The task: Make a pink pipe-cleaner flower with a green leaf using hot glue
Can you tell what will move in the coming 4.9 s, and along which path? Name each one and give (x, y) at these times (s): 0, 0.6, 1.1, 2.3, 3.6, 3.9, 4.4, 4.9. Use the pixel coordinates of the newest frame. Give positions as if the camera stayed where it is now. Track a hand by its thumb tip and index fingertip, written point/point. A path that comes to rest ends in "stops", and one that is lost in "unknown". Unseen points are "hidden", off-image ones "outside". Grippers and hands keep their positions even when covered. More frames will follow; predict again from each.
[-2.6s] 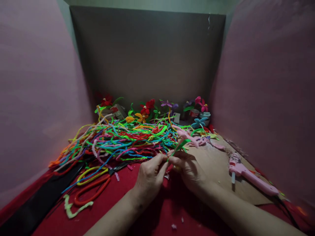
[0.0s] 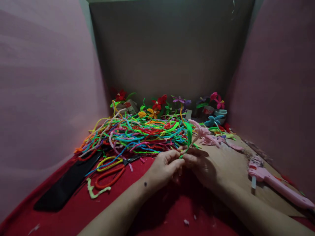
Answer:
pink pipe-cleaner flower with green leaf: (193, 137) (192, 139) (195, 138) (195, 139) (196, 138) (194, 135) (198, 139) (200, 139)
left hand: (185, 161)/(184, 167) (178, 158)/(183, 163) (184, 157)/(184, 165) (181, 158)/(181, 166) (182, 157)/(183, 165) (184, 155)/(182, 163) (185, 158)/(186, 166) (181, 155)/(180, 160)
right hand: (183, 157)/(180, 154) (181, 156)/(182, 160) (184, 156)/(180, 153) (182, 156)/(176, 153) (181, 156)/(180, 156) (184, 156)/(179, 154) stops

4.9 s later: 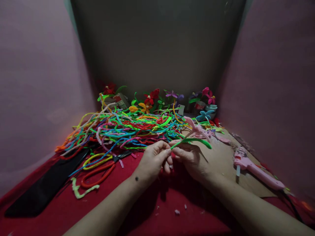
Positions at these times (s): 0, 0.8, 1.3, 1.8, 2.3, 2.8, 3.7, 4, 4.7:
pink pipe-cleaner flower with green leaf: (191, 133) (182, 135) (175, 138) (170, 139) (168, 140) (167, 137) (169, 136) (166, 138) (164, 140)
left hand: (173, 149)/(172, 155) (175, 152)/(171, 149) (178, 154)/(171, 157) (177, 155)/(177, 159) (173, 153)/(174, 156) (175, 154)/(171, 154) (174, 153)/(171, 150) (177, 157)/(170, 155) (171, 155)/(174, 152)
right hand: (174, 149)/(169, 148) (170, 154)/(174, 161) (166, 163)/(166, 165) (166, 165)/(166, 171) (171, 169)/(162, 175) (168, 161)/(169, 172) (168, 163)/(166, 168) (169, 160)/(167, 172) (168, 166)/(163, 170)

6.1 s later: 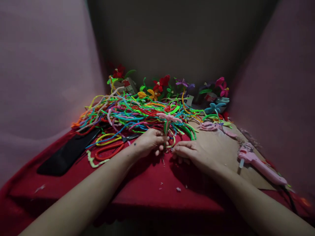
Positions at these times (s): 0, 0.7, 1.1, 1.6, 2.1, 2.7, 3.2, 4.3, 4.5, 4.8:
pink pipe-cleaner flower with green leaf: (167, 126) (161, 131) stops
scissors with red and yellow handles: (112, 144) (112, 144) (112, 147) (133, 170) (141, 187) (150, 186) (148, 185) (124, 154) stops
small yellow-green tape roll with white core: hidden hidden hidden (183, 154) (184, 153) (185, 153) (184, 153) (189, 152) (190, 153) (189, 155)
left hand: (171, 138)/(168, 143) (114, 146)/(117, 147) (115, 149)/(112, 148) (135, 172)/(142, 169) (153, 189)/(152, 196) (161, 193)/(159, 201) (164, 186)/(156, 201) (183, 155)/(181, 147) (185, 158)/(186, 150) (184, 156)/(185, 151)
right hand: (175, 149)/(173, 157) (177, 150)/(173, 155) (177, 151)/(173, 155) (179, 149)/(173, 154) (179, 148)/(174, 152) (179, 149)/(173, 153) (179, 149)/(175, 154) (188, 146)/(183, 149) (190, 147)/(185, 150) (190, 149)/(185, 151)

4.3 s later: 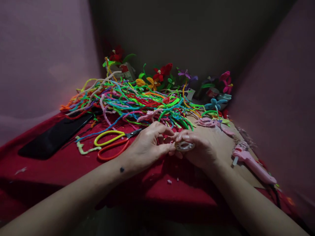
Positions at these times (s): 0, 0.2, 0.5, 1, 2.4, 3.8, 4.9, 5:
pink pipe-cleaner flower with green leaf: (155, 119) (155, 119) (155, 119) (155, 119) (155, 119) (156, 117) (171, 111) (173, 109)
small yellow-green tape roll with white core: (184, 146) (185, 147) (184, 148) (181, 150) (192, 159) (208, 148) stops
left hand: (177, 148)/(176, 140) (179, 151)/(181, 143) (179, 149)/(181, 144) (180, 138)/(176, 148) (189, 145)/(188, 151) (168, 134)/(159, 142) (168, 124)/(171, 121) (167, 123)/(173, 118)
right hand: (185, 139)/(179, 142) (186, 140)/(180, 143) (186, 142)/(180, 144) (177, 144)/(173, 147) (185, 158)/(191, 156) (160, 147)/(158, 146) (169, 140)/(173, 145) (170, 140)/(174, 145)

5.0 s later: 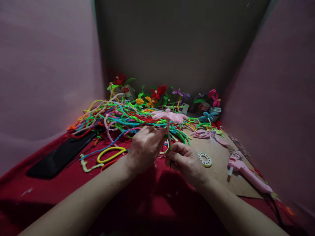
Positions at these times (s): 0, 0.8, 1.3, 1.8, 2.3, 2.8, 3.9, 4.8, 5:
pink pipe-cleaner flower with green leaf: (168, 126) (179, 120) (184, 118) (203, 110) (197, 118) (194, 118) stops
left hand: (164, 139)/(169, 133) (145, 128)/(145, 131) (181, 139)/(179, 144) (175, 151)/(173, 158) (172, 146)/(170, 154) (171, 147)/(170, 155) (162, 135)/(165, 138) (138, 129)/(144, 125) (138, 129)/(143, 127)
right hand: (167, 154)/(171, 158) (174, 144)/(176, 150) (178, 138)/(178, 144) (203, 120)/(204, 121) (205, 123)/(208, 121) (202, 126)/(204, 125) (204, 122)/(204, 121) (156, 146)/(155, 148) (157, 145)/(156, 147)

